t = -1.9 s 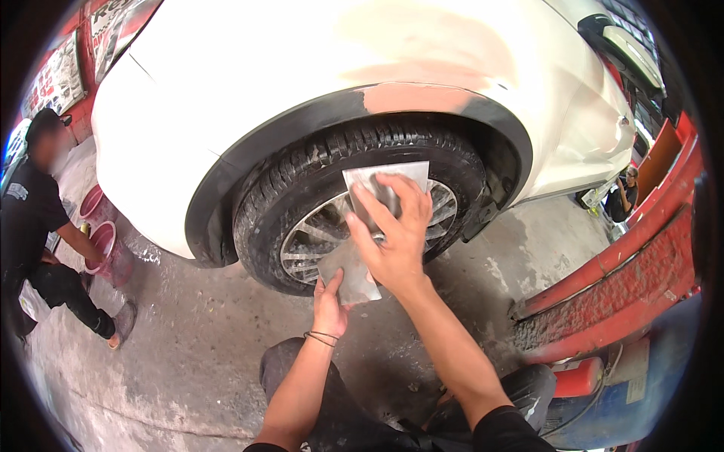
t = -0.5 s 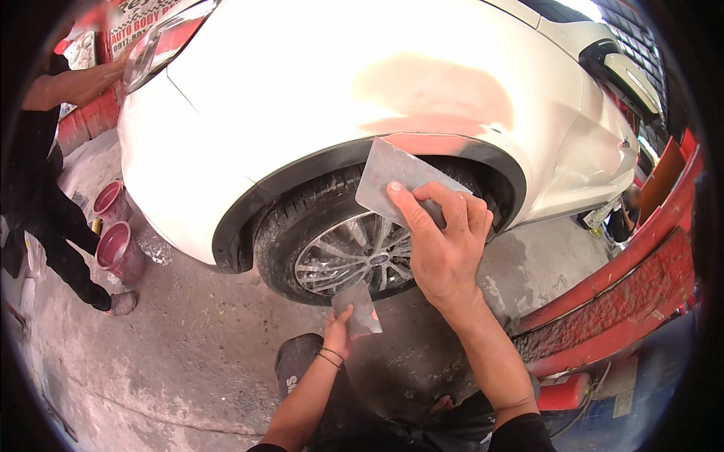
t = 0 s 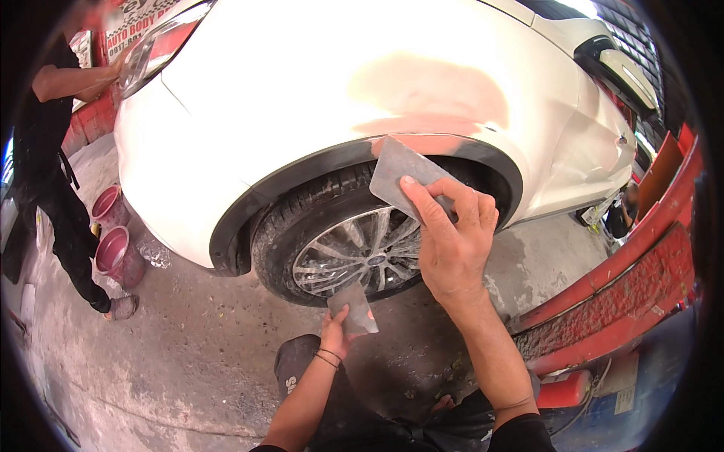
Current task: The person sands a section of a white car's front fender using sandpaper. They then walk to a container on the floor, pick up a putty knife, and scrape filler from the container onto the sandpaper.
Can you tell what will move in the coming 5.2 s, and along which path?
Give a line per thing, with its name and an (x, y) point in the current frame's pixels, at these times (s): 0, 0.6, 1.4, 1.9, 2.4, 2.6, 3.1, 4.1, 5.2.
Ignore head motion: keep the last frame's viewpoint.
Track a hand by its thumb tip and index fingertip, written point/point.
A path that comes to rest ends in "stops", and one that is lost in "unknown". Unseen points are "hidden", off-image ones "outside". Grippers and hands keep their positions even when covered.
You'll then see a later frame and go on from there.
metal filler spreader: (414, 183) (444, 171) (480, 266) (467, 310) (535, 350) (609, 307) hidden (540, 107) (627, 116)
metal spreader with filler smear: (353, 308) (352, 310) (395, 306) (407, 312) (486, 383) (609, 367) (630, 123) outside (673, 210)
left hand: (347, 306)/(345, 300) (345, 307)/(343, 302) (386, 301)/(399, 292) (399, 303)/(402, 289) (473, 366)/(447, 366) (609, 287)/(549, 319) (633, 59)/(579, 95) outside unknown
right hand: (428, 215)/(410, 185) (461, 209)/(447, 175) (494, 278)/(488, 257) (481, 306)/(472, 299) (556, 347)/(541, 317) (620, 339)/(617, 306) unknown

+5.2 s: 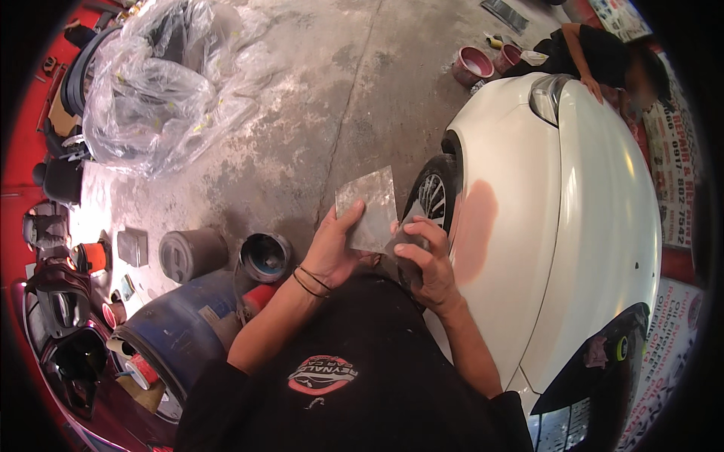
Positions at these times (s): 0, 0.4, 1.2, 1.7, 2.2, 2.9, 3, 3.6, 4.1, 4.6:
metal filler spreader: (407, 240) (368, 233) (488, 203) (487, 207) (485, 205) (482, 204) (478, 205) (425, 234) (479, 239) (481, 217)
metal spreader with filler smear: (368, 209) (327, 190) (287, 253) (298, 265) (299, 267) (300, 266) (299, 266) (363, 247) (359, 252) (351, 267)
left hand: (360, 200)/(367, 196) (305, 180)/(320, 173) (271, 254)/(277, 248) (282, 268)/(286, 262) (284, 270)/(287, 264) (285, 270)/(289, 263) (283, 270)/(287, 263) (353, 237)/(362, 230) (350, 242)/(358, 236) (342, 261)/(348, 256)
right hand: (397, 263)/(398, 248) (373, 254)/(366, 233) (503, 209)/(480, 208) (501, 212)/(479, 212) (496, 210)/(479, 211) (489, 207)/(478, 211) (479, 206)/(476, 208) (442, 255)/(410, 242) (493, 255)/(467, 243) (496, 226)/(475, 222)

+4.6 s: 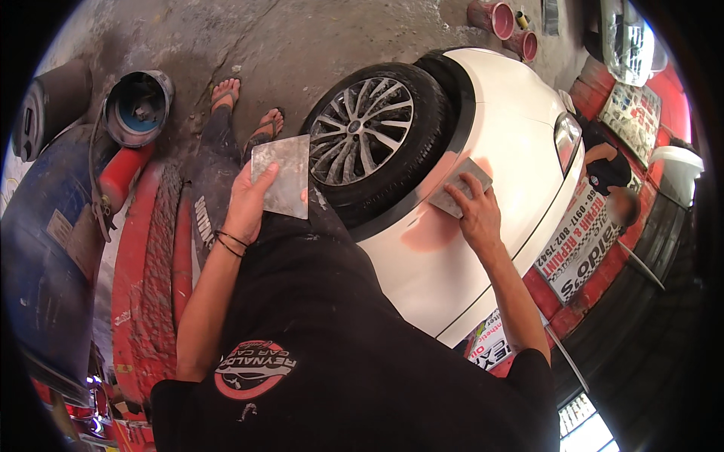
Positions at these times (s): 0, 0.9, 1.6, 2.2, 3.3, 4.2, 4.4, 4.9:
right hand: (468, 207)/(450, 187) (469, 205)/(451, 183) (468, 192)/(450, 177) (469, 208)/(449, 186) (468, 205)/(449, 184) (467, 212)/(451, 194) (462, 221)/(444, 196) (460, 208)/(444, 188)

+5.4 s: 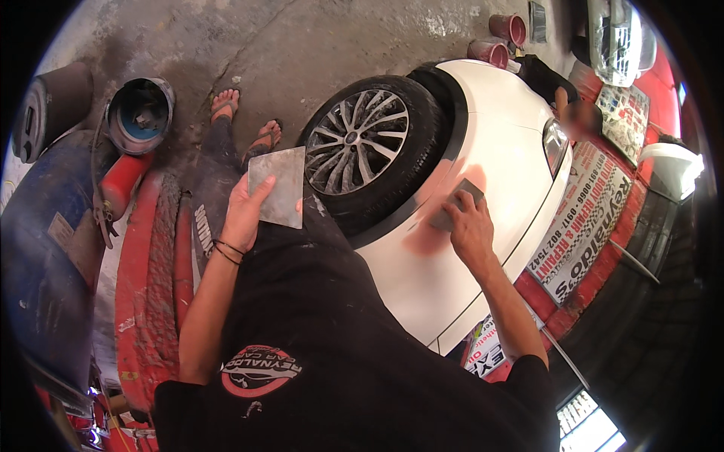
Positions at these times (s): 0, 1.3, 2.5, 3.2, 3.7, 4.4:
metal filler spreader: (456, 206) (458, 191) (471, 176) (463, 173) (499, 175) (444, 186)
metal spreader with filler smear: (277, 186) (279, 183) (279, 179) (278, 185) (289, 149) (422, 103)
left hand: (271, 179)/(276, 168) (272, 173)/(277, 163) (272, 170)/(278, 161) (271, 175)/(277, 165) (279, 135)/(288, 126) (423, 80)/(419, 73)
right hand: (460, 218)/(447, 204) (468, 213)/(450, 189) (483, 193)/(462, 178) (474, 187)/(454, 175) (502, 195)/(489, 168) (424, 214)/(462, 171)

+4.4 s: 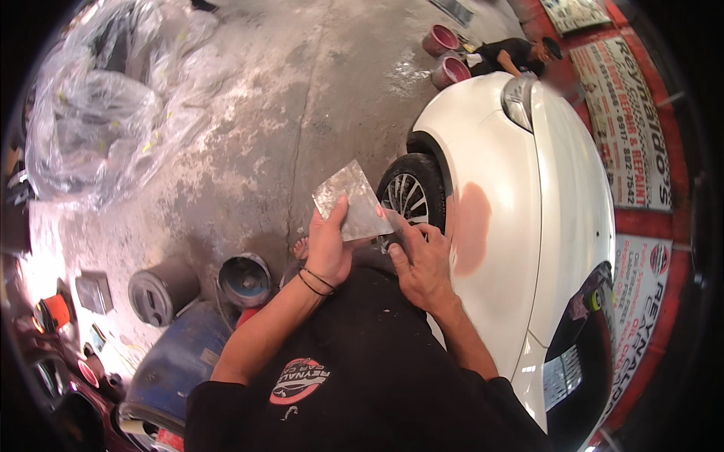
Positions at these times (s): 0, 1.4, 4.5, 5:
metal filler spreader: (391, 229) (406, 181) (446, 278) (440, 279)
metal spreader with filler smear: (353, 202) (459, 111) hidden hidden
left hand: (340, 196)/(343, 189) (462, 107)/(457, 109) unknown
right hand: (395, 250)/(393, 216) (395, 183)/(415, 179) (427, 268)/(455, 276) (421, 271)/(449, 280)

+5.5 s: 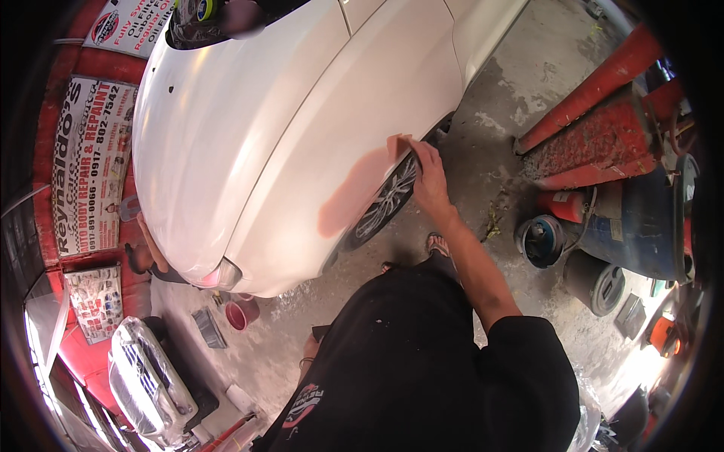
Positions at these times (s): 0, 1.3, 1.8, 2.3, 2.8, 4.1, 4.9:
metal filler spreader: (412, 154) (399, 180) (415, 211) (399, 195) (381, 226) (392, 211) (379, 172)
metal spreader with filler smear: (320, 332) (308, 269) (322, 230) (323, 253) (329, 215) (317, 318) (317, 322)
left hand: (324, 336)/(320, 333) (305, 273)/(299, 257) (307, 232)/(314, 217) (308, 254)/(311, 238) (326, 220)/(316, 203) (318, 322)/(315, 319) (318, 324)/(318, 321)
right hand: (420, 170)/(411, 142) (400, 199)/(398, 169) (420, 215)/(413, 195) (403, 195)/(399, 175) (393, 253)/(363, 241) (392, 209)/(392, 194) (379, 177)/(383, 160)

